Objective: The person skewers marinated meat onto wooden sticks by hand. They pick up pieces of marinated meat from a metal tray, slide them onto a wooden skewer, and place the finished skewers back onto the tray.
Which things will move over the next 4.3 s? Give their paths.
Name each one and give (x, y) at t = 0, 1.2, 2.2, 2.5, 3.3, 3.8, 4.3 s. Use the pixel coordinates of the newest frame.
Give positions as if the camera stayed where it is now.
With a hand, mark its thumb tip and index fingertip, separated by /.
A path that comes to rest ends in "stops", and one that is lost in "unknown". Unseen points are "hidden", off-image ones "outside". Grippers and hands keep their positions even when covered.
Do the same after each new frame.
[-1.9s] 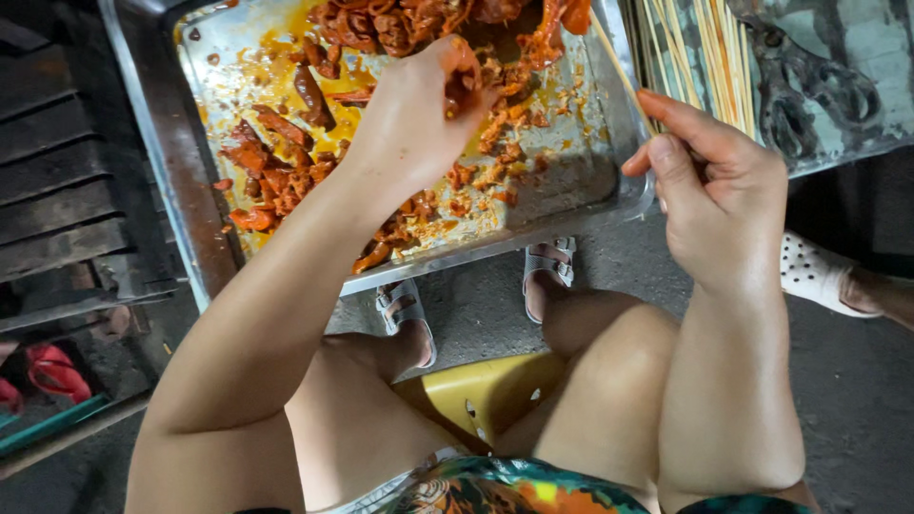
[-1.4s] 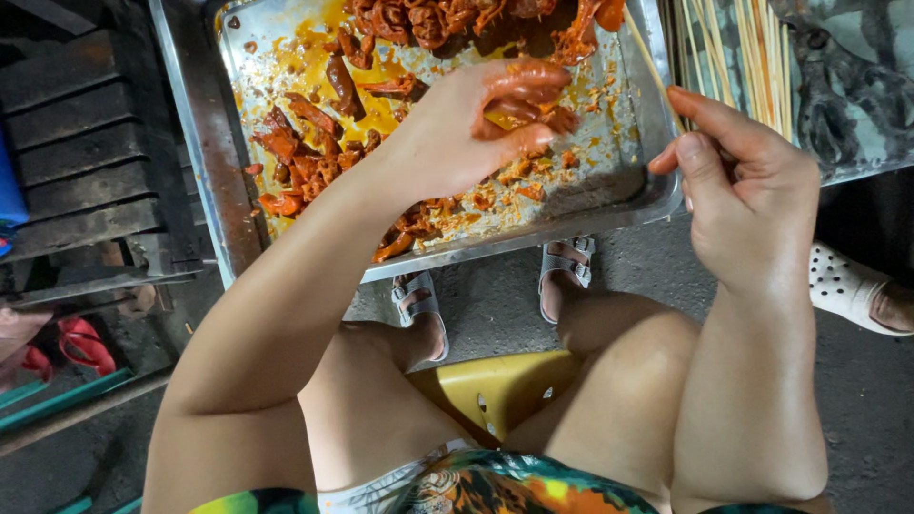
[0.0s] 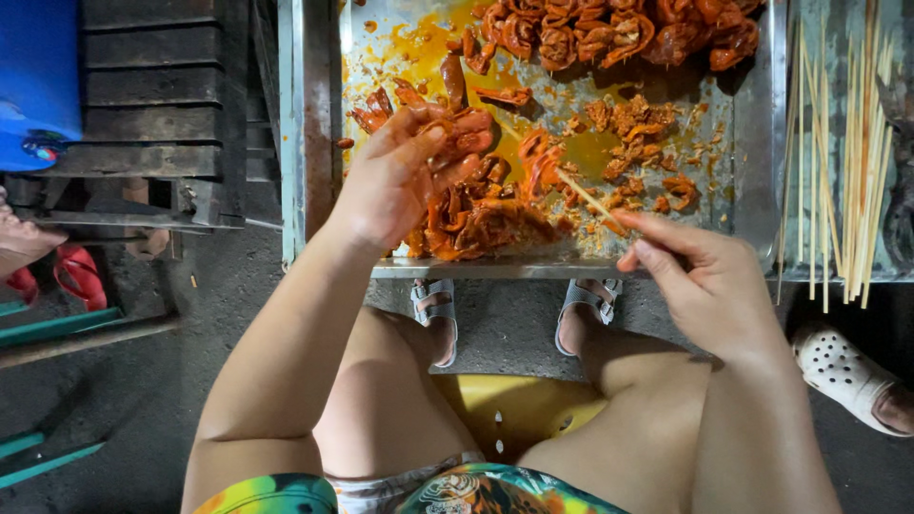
wooden skewer with meat: (576, 188) (571, 193) (590, 180) (588, 182) (577, 192) (577, 194) (627, 183)
long marinated meat strip: (538, 161) (531, 163) (559, 144) (556, 151) (551, 165) hidden hidden
folded marinated meat piece: (466, 136) (513, 146) (512, 130) (505, 125) (516, 149) (532, 154) (634, 199)
left hand: (435, 128)/(445, 115) (498, 168)/(515, 124) (482, 137)/(478, 123) (477, 134)/(474, 112) (488, 147)/(492, 116) (511, 154)/(518, 124) (530, 182)/(536, 148)
right hand: (641, 249)/(623, 216) (631, 248)/(615, 215) (646, 241)/(634, 210) (645, 245)/(632, 215) (640, 247)/(623, 215) (641, 248)/(620, 216) (657, 223)/(664, 218)

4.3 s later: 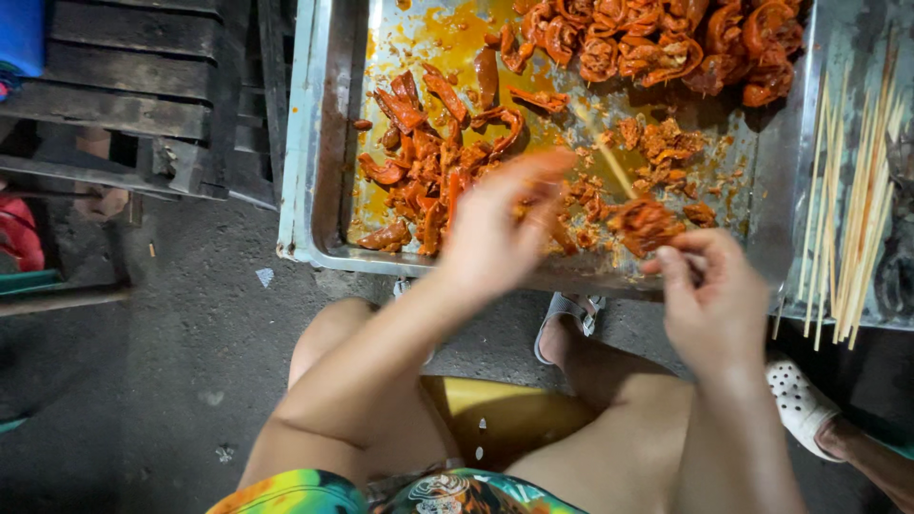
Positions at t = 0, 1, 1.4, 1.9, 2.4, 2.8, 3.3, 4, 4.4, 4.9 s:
wooden skewer with meat: (638, 207) (650, 200) (658, 204) (625, 208) (610, 216) (605, 223) (703, 199) (759, 188) (771, 187) (777, 188)
folded marinated meat piece: (643, 223) (662, 219) (671, 218) (638, 222) (627, 230) (617, 235) (709, 220) (759, 209) (771, 207) (776, 205)
thin marinated meat strip: hidden hidden (519, 128) (514, 171) (529, 146) (539, 149) (658, 118) (735, 98) (749, 92) (752, 96)
left hand: (556, 194)/(568, 161) (460, 128)/(482, 96) (501, 127)/(513, 134) (515, 136)/(524, 132) (523, 145)/(541, 124) (532, 158)/(544, 119) (472, 97)/(486, 46) (469, 156)/(470, 139) (640, 137)/(655, 120) (670, 99)/(680, 83)
right hand: (663, 249)/(669, 245) (681, 254)/(686, 246) (683, 255)/(689, 247) (665, 258)/(670, 251) (656, 263)/(656, 254) (647, 265)/(649, 258) (731, 257)/(737, 255) (769, 248)/(775, 248) (777, 249)/(786, 249) (779, 247)/(786, 247)

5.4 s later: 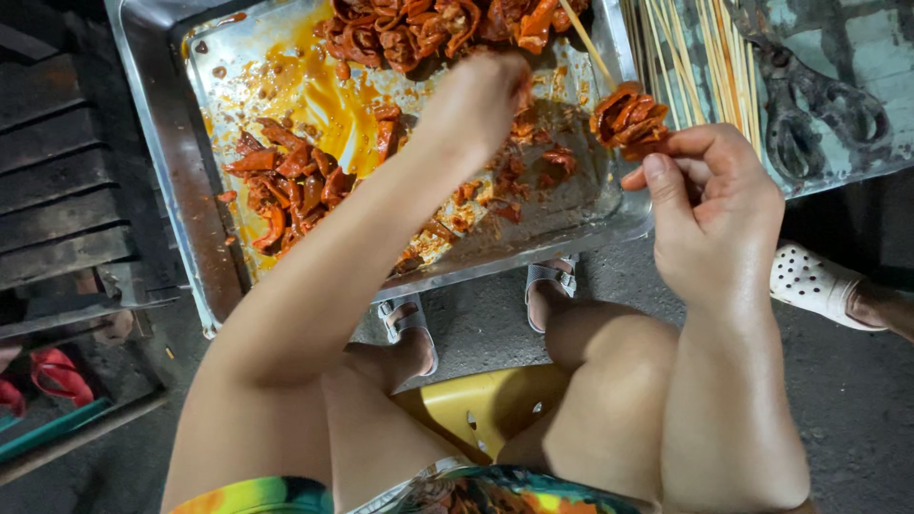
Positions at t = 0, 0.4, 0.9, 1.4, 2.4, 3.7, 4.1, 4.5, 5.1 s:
wooden skewer with meat: (618, 97) (623, 95) (629, 95) (565, 174) (531, 192) (535, 182) (531, 186) (524, 185) (518, 196)
folded marinated meat piece: (628, 117) (632, 114) (636, 114) (582, 188) (551, 201) (553, 194) (547, 198) (541, 197) (534, 205)
thin marinated meat strip: (547, 20) (547, 19) (550, 20) (482, 123) (456, 158) (471, 130) (464, 137) (458, 138) (453, 157)
ragged marinated meat piece: hidden hidden (557, 153) (410, 134) (407, 154) (403, 136) (395, 144) (403, 144) (404, 159)
left hand: (516, 87)/(522, 83) (486, 94)/(504, 33) (550, 161)/(555, 145) (392, 135)/(401, 110) (394, 153)/(400, 127) (371, 150)/(368, 118) (363, 142)/(353, 125) (368, 147)/(364, 136) (381, 162)/(392, 138)
right hand: (651, 156)/(658, 154) (656, 153)/(661, 151) (658, 155)/(667, 151) (618, 214)/(618, 201) (589, 225)/(589, 210) (585, 219)/(585, 208) (578, 223)/(576, 212) (573, 221)/(571, 210) (570, 224)/(569, 212)

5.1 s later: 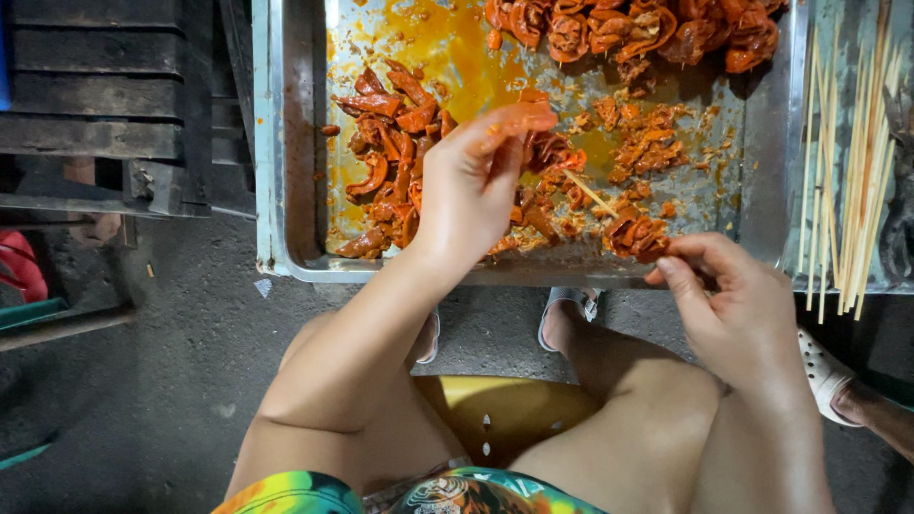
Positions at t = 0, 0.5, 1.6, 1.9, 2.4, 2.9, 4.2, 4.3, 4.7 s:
wooden skewer with meat: (620, 220) (623, 218) (644, 176) (647, 167) (633, 172) (625, 174) (623, 165) stops
folded marinated meat piece: (634, 233) (632, 229) (659, 203) (664, 200) (653, 201) (646, 201) stops
ragged marinated meat piece: (544, 148) (589, 174) (637, 163) (643, 156) (628, 160) (617, 163) (613, 152) stops
left hand: (516, 143)/(545, 124) (545, 197)/(606, 140) (495, 188)/(506, 136) (368, 147)/(385, 128) (400, 127)/(397, 120) (397, 122)/(390, 109) (383, 101)/(370, 64) (406, 120)/(390, 106) (407, 124)/(397, 109)
right hand: (669, 262)/(667, 250) (661, 259)/(660, 252) (681, 243)/(680, 235) (686, 240)/(685, 233) (676, 237)/(674, 231) (671, 238)/(672, 231) stops

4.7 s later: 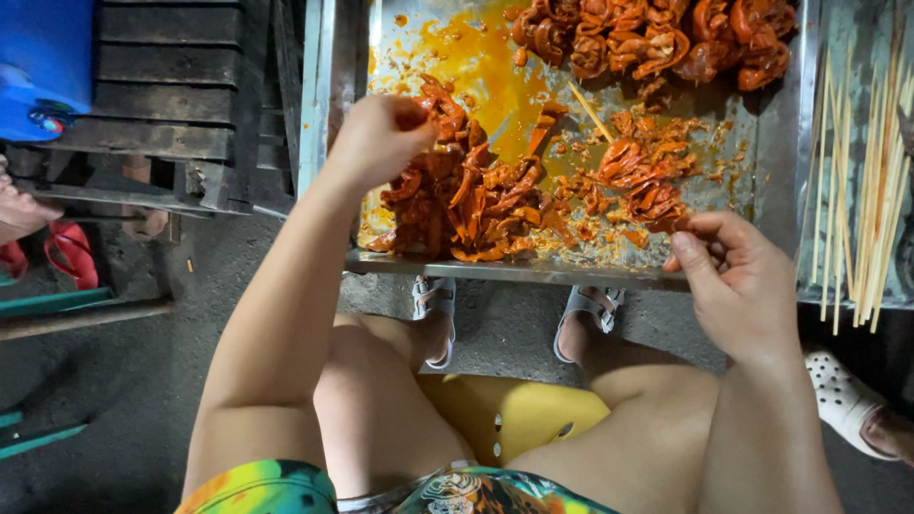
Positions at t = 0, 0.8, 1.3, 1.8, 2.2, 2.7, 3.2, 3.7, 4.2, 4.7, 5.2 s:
wooden skewer with meat: (638, 173) (656, 168) (658, 165) (655, 171) (655, 169) (640, 177) (615, 190) (608, 197) stops
folded marinated meat piece: (656, 201) (670, 201) (674, 198) (669, 201) (669, 200) (656, 204) (636, 211) stops
ragged marinated meat piece: (628, 161) (649, 157) (651, 150) (646, 158) (647, 156) (631, 164) (601, 179) stops
small marinated meat piece: hidden hidden hidden hidden (548, 190) (534, 147) (527, 121) (528, 123) (524, 128) (521, 115) (529, 112)
left hand: (436, 132)/(427, 118) (511, 141)/(519, 128) (518, 155)/(524, 137) (524, 193)/(544, 170) (527, 206)/(552, 186) (542, 144)/(551, 135) (518, 135)/(532, 125) (519, 122)/(530, 120) (509, 121)/(520, 110) (508, 119)/(513, 104) (521, 128)/(522, 111)
right hand: (680, 243)/(679, 233) (699, 240)/(698, 230) (701, 242)/(700, 234) (698, 246)/(697, 234) (697, 246)/(699, 231) (687, 244)/(683, 234) (668, 247)/(663, 238) stops

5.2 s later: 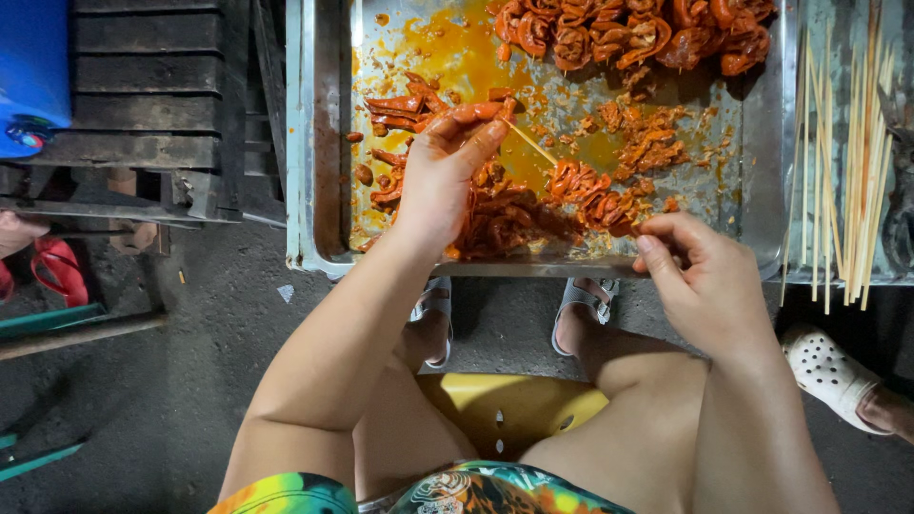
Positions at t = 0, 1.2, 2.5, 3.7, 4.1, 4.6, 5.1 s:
wooden skewer with meat: (588, 193) (611, 187) (601, 188) (663, 167) (664, 167) (656, 167) (617, 185)
folded marinated meat piece: (608, 208) (631, 209) (623, 207) (682, 193) (682, 193) (674, 194) (639, 208)
ragged marinated meat piece: (574, 181) (601, 178) (591, 181) (657, 157) (658, 158) (651, 157) (606, 178)
small marinated meat piece: (503, 113) (562, 145) (548, 154) (614, 120) (613, 121) (607, 125) (562, 149)
flat marinated meat piece: hidden hidden hidden hidden hidden (412, 181) (454, 157)
left hand: (495, 129)/(495, 112) (396, 138)/(413, 109) (454, 164)/(458, 143) (451, 166)/(445, 117) (413, 192)/(401, 160) (420, 199)/(415, 188) (429, 172)/(440, 153)
right hand: (645, 242)/(642, 232) (665, 240)/(665, 231) (657, 244)/(656, 234) (708, 233)/(707, 229) (706, 233)/(708, 229) (702, 234)/(703, 226) (672, 246)/(670, 236)

